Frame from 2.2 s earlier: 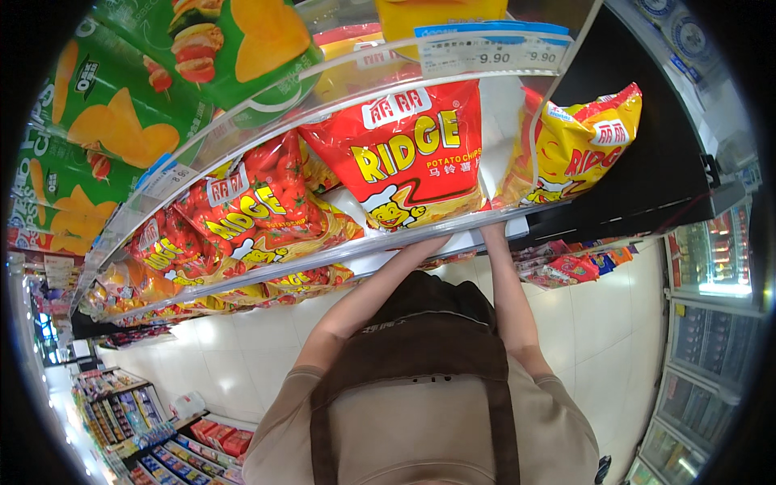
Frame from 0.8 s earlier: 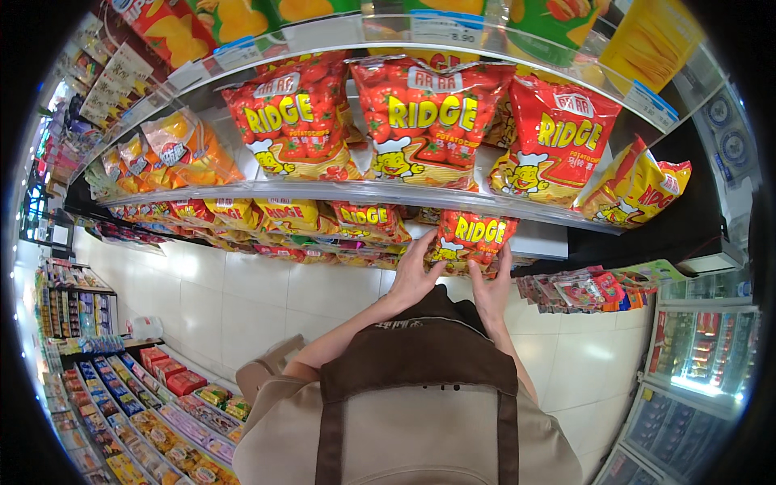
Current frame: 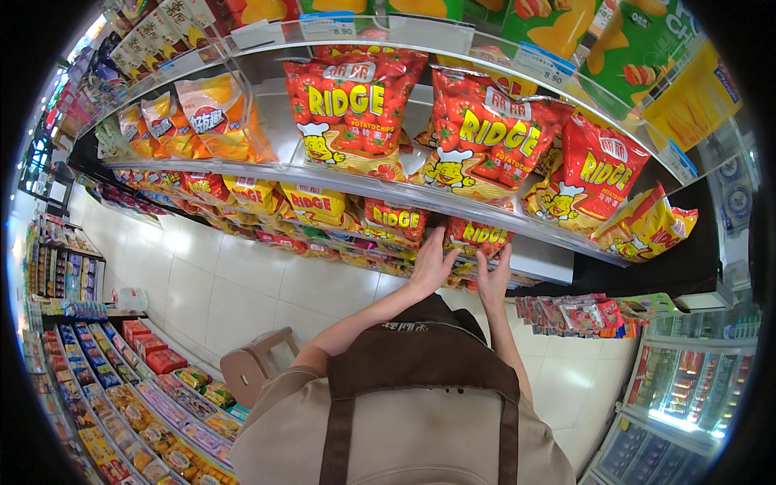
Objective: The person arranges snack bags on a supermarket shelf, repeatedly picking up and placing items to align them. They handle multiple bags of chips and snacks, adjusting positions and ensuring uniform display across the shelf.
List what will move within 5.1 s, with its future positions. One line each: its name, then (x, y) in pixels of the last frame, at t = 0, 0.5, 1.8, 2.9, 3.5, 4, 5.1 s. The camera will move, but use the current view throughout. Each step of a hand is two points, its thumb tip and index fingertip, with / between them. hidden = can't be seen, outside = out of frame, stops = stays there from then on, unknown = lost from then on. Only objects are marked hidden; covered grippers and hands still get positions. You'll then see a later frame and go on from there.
left hand: (458, 249)/(443, 228) (458, 256)/(443, 227) (426, 293)/(426, 290) unknown
right hand: (480, 254)/(503, 240) (482, 263)/(511, 243) (393, 304)/(385, 293) (357, 298)/(350, 290) (353, 304)/(344, 297) (396, 305)/(388, 300) (477, 273)/(479, 259)

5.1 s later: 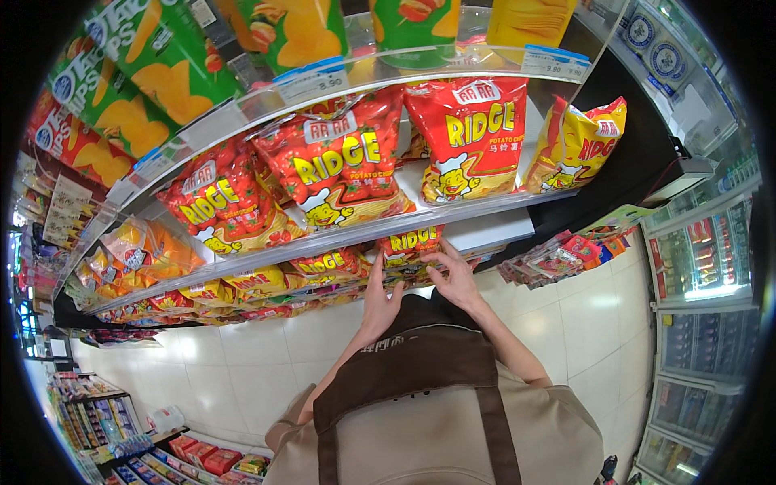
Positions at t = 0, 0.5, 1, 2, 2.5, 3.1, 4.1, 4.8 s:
small red Ridge chip bag: (410, 249) (472, 234) hidden hidden hidden hidden hidden hidden
small red Ridge chip bag: hidden hidden hidden hidden (406, 239) (413, 241) (489, 223) (487, 223)
left hand: (401, 284)/(380, 254) (446, 279)/(436, 238) (478, 229)/(470, 209) (429, 263)/(420, 239) (398, 254)/(373, 234) (408, 260)/(386, 235) (481, 249)/(469, 216) (479, 249)/(466, 228)
right hand: (431, 271)/(426, 258) (479, 257)/(481, 250) (486, 206)/(496, 196) (476, 223)/(485, 209) (431, 239)/(440, 221) (435, 237)/(446, 216) (507, 218)/(521, 204) (498, 212)/(512, 204)

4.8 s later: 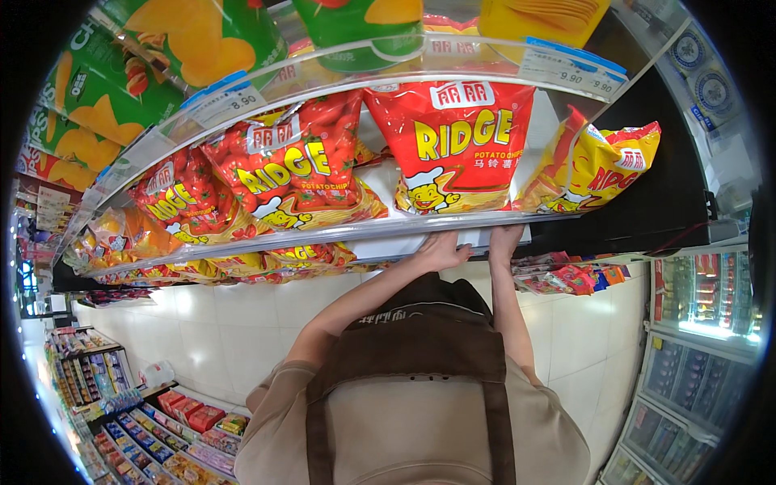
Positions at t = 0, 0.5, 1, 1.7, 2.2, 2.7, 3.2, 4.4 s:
small red Ridge chip bag: hidden hidden hidden (402, 231) (418, 241) (486, 236) (497, 233) (496, 234)
left hand: (468, 249)/(458, 224) (438, 237)/(426, 235) (391, 215)/(382, 208) (396, 221)/(376, 206) (415, 246)/(393, 219) (464, 250)/(453, 215) (473, 248)/(465, 220) (471, 267)/(466, 223)
right hand: (496, 211)/(512, 205) (505, 225)/(529, 213) (421, 226)/(429, 208) (427, 215)/(436, 202) (449, 242)/(463, 226) (503, 250)/(514, 231) (511, 242)/(524, 227) (506, 248)/(531, 238)

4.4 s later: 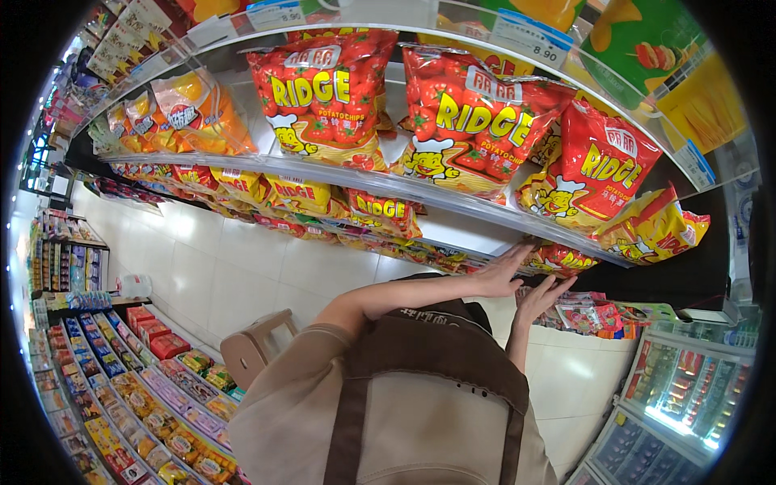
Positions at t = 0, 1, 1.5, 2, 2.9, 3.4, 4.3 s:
small red Ridge chip bag: (383, 211) (384, 210) (409, 215) (477, 228) hidden hidden hidden
left hand: (519, 282)/(528, 242) (370, 242)/(351, 209) (393, 258)/(379, 221) (454, 252)/(453, 216) (484, 221)/(482, 213) (472, 233)/(473, 221) (357, 293)/(354, 284)
right hand: (555, 276)/(575, 276) (395, 257)/(400, 232) (415, 259)/(424, 233) (479, 248)/(494, 230) (494, 225)/(500, 213) (499, 229)/(506, 218) (356, 269)/(343, 267)

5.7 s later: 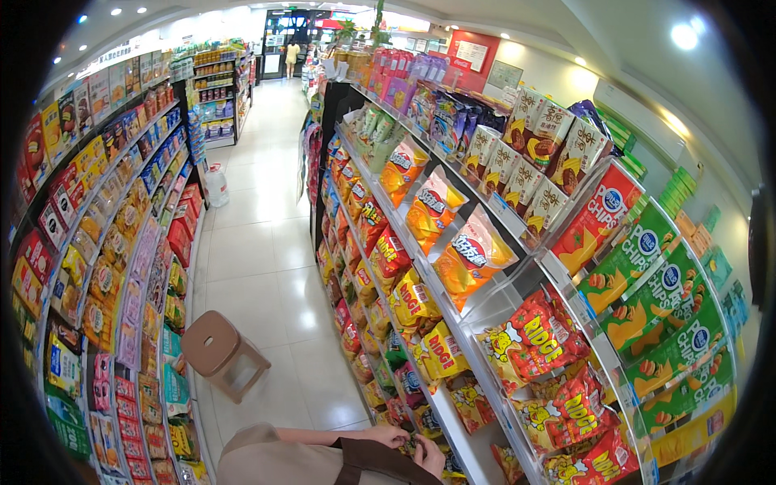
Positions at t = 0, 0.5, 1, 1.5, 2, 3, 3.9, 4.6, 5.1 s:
small red Ridge chip bag: (470, 404) (470, 404) (470, 404) (470, 404) (470, 404) (469, 413) (501, 470) stops
left hand: (401, 444)/(407, 439) (409, 456)/(412, 452) (418, 453)/(420, 449) (445, 432)/(450, 430) (446, 427)/(451, 426) (451, 405)/(455, 387) (478, 459)/(488, 448) stops
right hand: (420, 444)/(420, 436) (423, 455)/(421, 447) (431, 453)/(432, 445) (446, 458)/(446, 451) (456, 463)/(457, 456) (462, 428)/(480, 423) outside/(499, 482) (487, 479)/(503, 477) (486, 481)/(504, 479)

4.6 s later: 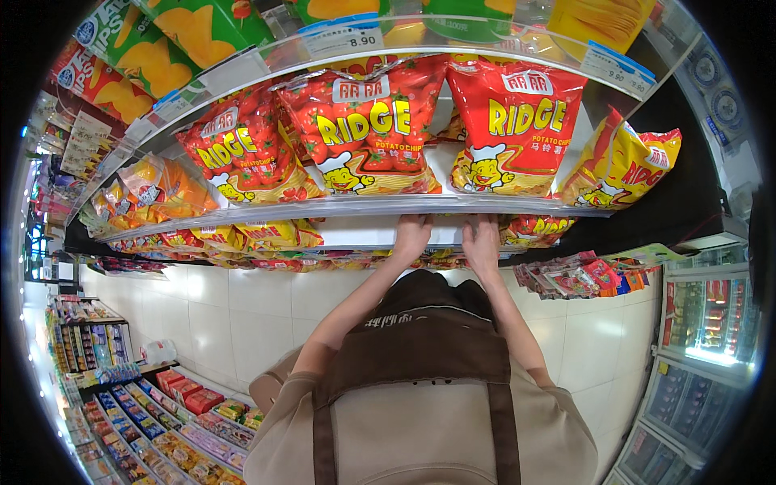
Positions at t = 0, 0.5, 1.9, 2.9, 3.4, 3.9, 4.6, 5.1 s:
small red Ridge chip bag: hidden hidden hidden (411, 235) (456, 233) (460, 230) stops
left hand: (431, 214)/(424, 205) (432, 217)/(429, 208) (351, 209)/(343, 198) (393, 255)/(383, 235) (434, 248)/(422, 227) (441, 241)/(428, 220) (443, 242)/(430, 222) (415, 255)/(402, 232)
right hand: (468, 226)/(478, 207) (468, 228)/(480, 207) (376, 212)/(383, 198) (432, 255)/(445, 234) (473, 249)/(485, 232) (479, 241)/(492, 224) (481, 244)/(493, 226) (479, 272)/(474, 263)

